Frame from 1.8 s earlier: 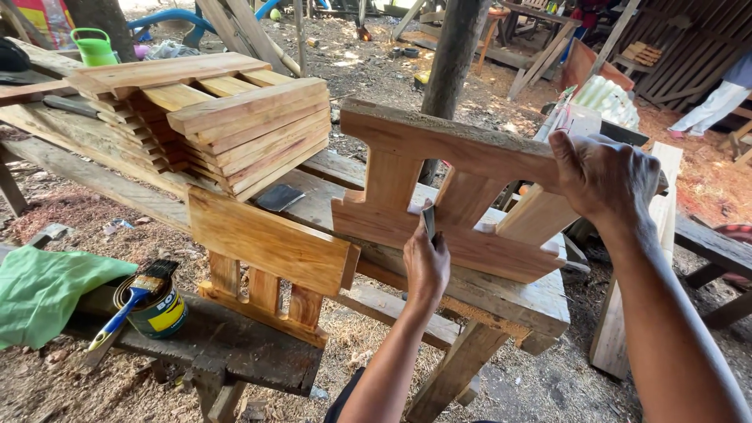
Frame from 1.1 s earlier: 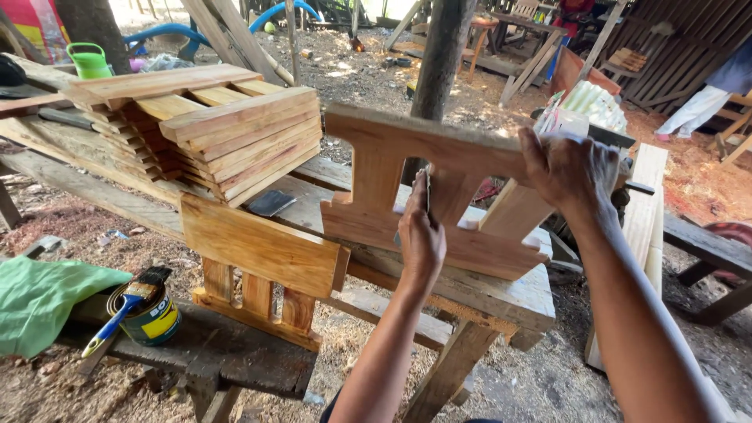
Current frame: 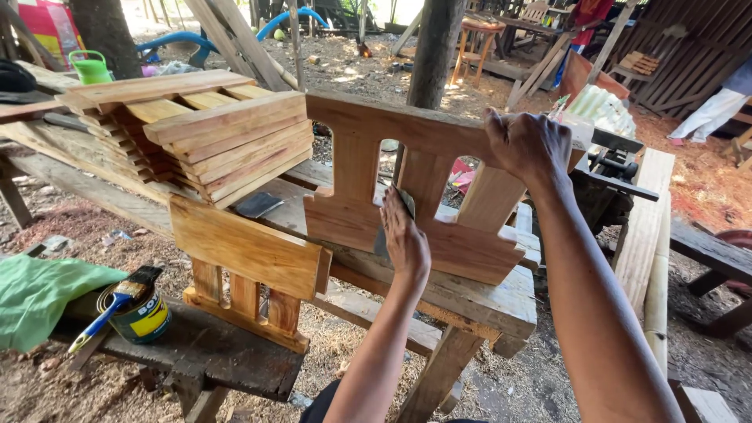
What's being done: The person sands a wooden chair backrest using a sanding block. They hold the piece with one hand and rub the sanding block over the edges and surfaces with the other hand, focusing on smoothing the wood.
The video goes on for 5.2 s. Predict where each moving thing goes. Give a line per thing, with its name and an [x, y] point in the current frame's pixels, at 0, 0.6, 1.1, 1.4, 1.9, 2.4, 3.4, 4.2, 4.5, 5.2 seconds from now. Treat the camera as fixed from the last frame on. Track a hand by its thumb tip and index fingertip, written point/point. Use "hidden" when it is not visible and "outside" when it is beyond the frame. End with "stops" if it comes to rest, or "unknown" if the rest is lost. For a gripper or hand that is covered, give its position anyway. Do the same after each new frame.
dark gray folded sandpaper: [396, 220] [396, 226] [401, 224] [406, 184] [409, 180] [409, 176] [335, 144] [338, 201] [349, 143] [349, 169]
left hand: [406, 218]/[393, 187] [402, 222]/[389, 191] [405, 221]/[392, 192] [414, 184]/[396, 151] [419, 178]/[399, 149] [415, 182]/[401, 145] [359, 161]/[386, 142] [363, 209]/[378, 191] [370, 170]/[394, 145] [354, 195]/[369, 179]
right hand: [486, 113]/[494, 139] [484, 111]/[501, 146] [484, 109]/[502, 143] [483, 106]/[508, 147] [485, 107]/[510, 148] [486, 104]/[511, 147] [490, 103]/[507, 142] [490, 105]/[501, 139] [488, 104]/[512, 143] [491, 107]/[510, 145]

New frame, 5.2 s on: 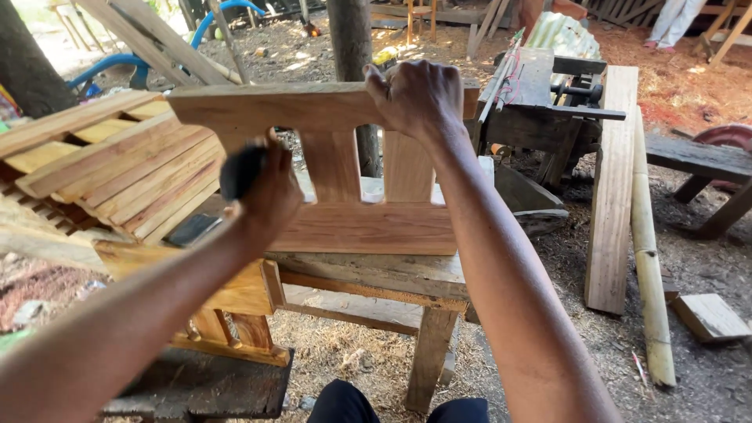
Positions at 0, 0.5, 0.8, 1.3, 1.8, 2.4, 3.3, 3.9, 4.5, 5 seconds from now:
dark gray folded sandpaper: [243, 172] [257, 182] [242, 149] [243, 183] [257, 245] [258, 217] [264, 212] [264, 235] [184, 246] [198, 225]
left hand: [258, 198]/[270, 178] [264, 200]/[272, 180] [276, 196]/[276, 173] [262, 201]/[278, 179] [282, 253]/[302, 216] [270, 225]/[272, 215] [274, 227]/[280, 215] [294, 242]/[289, 219] [212, 225]/[238, 190] [195, 229]/[179, 210]
right hand: [369, 66]/[405, 106] [367, 70]/[403, 112] [369, 69]/[404, 114] [371, 71]/[405, 114] [370, 74]/[407, 114] [367, 75]/[402, 115] [366, 78]/[406, 119] [364, 73]/[405, 115] [369, 74]/[402, 115] [375, 84]/[414, 120]

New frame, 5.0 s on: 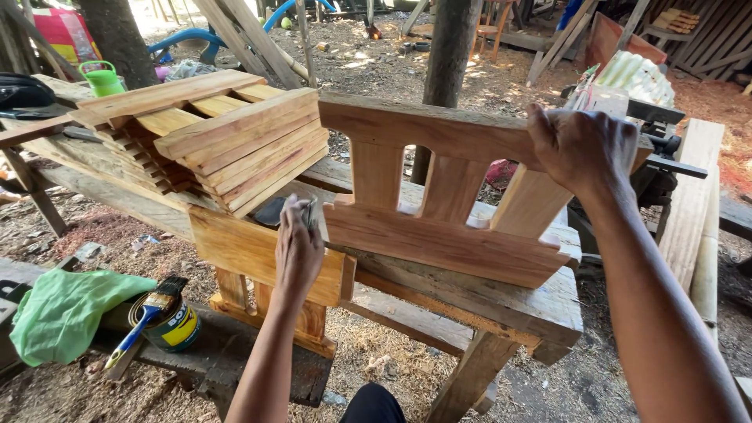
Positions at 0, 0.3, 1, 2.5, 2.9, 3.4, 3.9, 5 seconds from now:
dark gray folded sandpaper: [311, 217] [316, 230] [295, 215] [288, 199] [290, 206] [295, 215] [299, 204] [289, 212]
left hand: [308, 221]/[297, 200] [329, 226]/[339, 204] [328, 207]/[342, 186] [331, 184]/[333, 191] [331, 190]/[338, 194] [333, 201]/[346, 190] [336, 194]/[343, 190] [330, 197]/[335, 199]
right hand: [532, 116]/[555, 156] [534, 122]/[554, 156] [526, 111]/[545, 143] [495, 94]/[525, 139] [495, 92]/[524, 140] [495, 91]/[522, 134] [491, 94]/[519, 134] [490, 94]/[517, 138]

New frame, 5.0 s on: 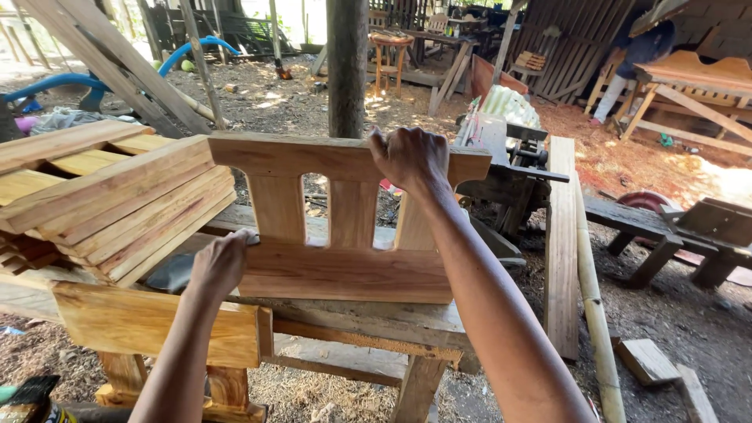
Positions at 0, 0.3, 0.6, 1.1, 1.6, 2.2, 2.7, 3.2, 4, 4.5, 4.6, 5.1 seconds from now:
unvarnished slatted wooden chair backrest: [353, 214] [355, 211] [350, 213] [350, 212] [354, 211] [352, 209] [353, 211] [351, 211] [355, 218] [349, 225] [348, 229] [335, 268]
dark gray folded sandpaper: [188, 268] [198, 261] [185, 301] [198, 270] [249, 289] [224, 282] [245, 283] [241, 277] [257, 268] [233, 257] [226, 255] [233, 300]
left hand: [235, 244]/[242, 245] [240, 240]/[246, 247] [228, 284]/[237, 261] [233, 251]/[241, 230] [273, 274]/[261, 247] [251, 251]/[241, 231] [268, 257]/[254, 234] [261, 249]/[239, 223] [267, 276]/[263, 256] [246, 256]/[239, 236] [234, 261]/[233, 240] [226, 289]/[241, 312]
right hand: [370, 129]/[401, 166] [375, 129]/[405, 162] [374, 129]/[404, 166] [375, 129]/[404, 168] [375, 127]/[408, 164] [372, 127]/[403, 158] [372, 129]/[405, 163] [375, 128]/[406, 165] [375, 135]/[405, 164] [380, 144]/[409, 187] [381, 153]/[412, 192] [386, 214]/[411, 242]

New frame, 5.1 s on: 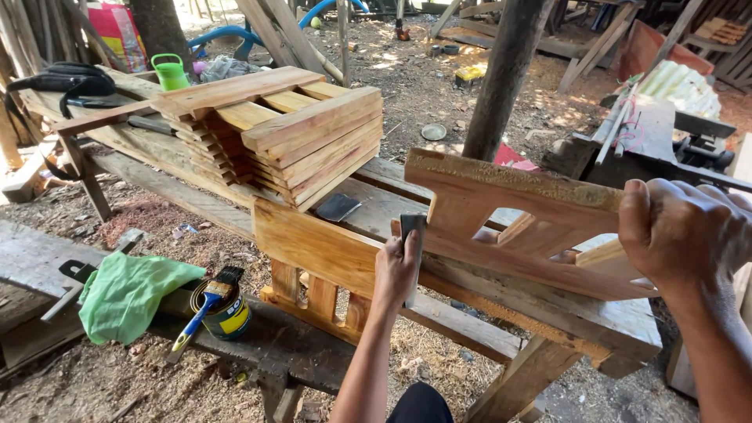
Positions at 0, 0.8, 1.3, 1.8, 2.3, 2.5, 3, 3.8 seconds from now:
unvarnished slatted wooden chair backrest: [541, 236] [547, 223] [553, 220] [553, 207] [562, 202] [557, 203] [559, 200] [556, 188]
dark gray folded sandpaper: [412, 244] [408, 231] [416, 221] [425, 230] [427, 221] [433, 234] [431, 270] [429, 204]
left hand: [412, 233]/[415, 257] [419, 209]/[413, 237] [422, 196]/[414, 221] [424, 213]/[424, 236] [425, 206]/[430, 228] [434, 221]/[435, 235] [435, 258]/[438, 274] [437, 206]/[425, 195]
right hand: [636, 191]/[647, 225] [633, 160]/[650, 205] [637, 155]/[646, 191] [643, 122]/[657, 177] [637, 118]/[648, 166] [629, 117]/[647, 166] [628, 114]/[646, 160] [635, 100]/[658, 153]

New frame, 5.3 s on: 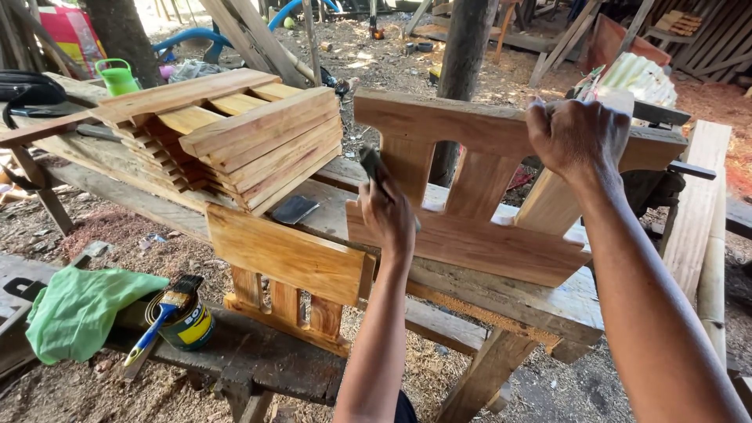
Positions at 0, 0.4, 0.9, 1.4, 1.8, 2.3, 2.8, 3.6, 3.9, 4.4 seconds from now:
unvarnished slatted wooden chair backrest: [482, 183] [479, 185] [480, 190] [477, 238] [477, 242] [477, 243] [481, 234] [483, 215] [486, 210] [485, 199]
dark gray folded sandpaper: [380, 180] [373, 158] [370, 197] [323, 235] [331, 264] [337, 254] [356, 217] [365, 214] [369, 227] [368, 206]
left hand: [382, 177]/[393, 187] [368, 151]/[380, 168] [368, 182]/[376, 210] [330, 212]/[331, 239] [367, 226]/[355, 243] [368, 215]/[360, 226] [366, 208]/[347, 229] [368, 200]/[364, 232] [370, 211]/[373, 238] [375, 185]/[369, 218]
right hand: [534, 98]/[556, 143] [533, 102]/[556, 145] [536, 108]/[562, 153] [545, 190]/[571, 228] [551, 214]/[562, 240] [552, 192]/[562, 220] [561, 176]/[568, 210] [555, 152]/[565, 185] [554, 137]/[567, 185] [550, 117]/[564, 163]

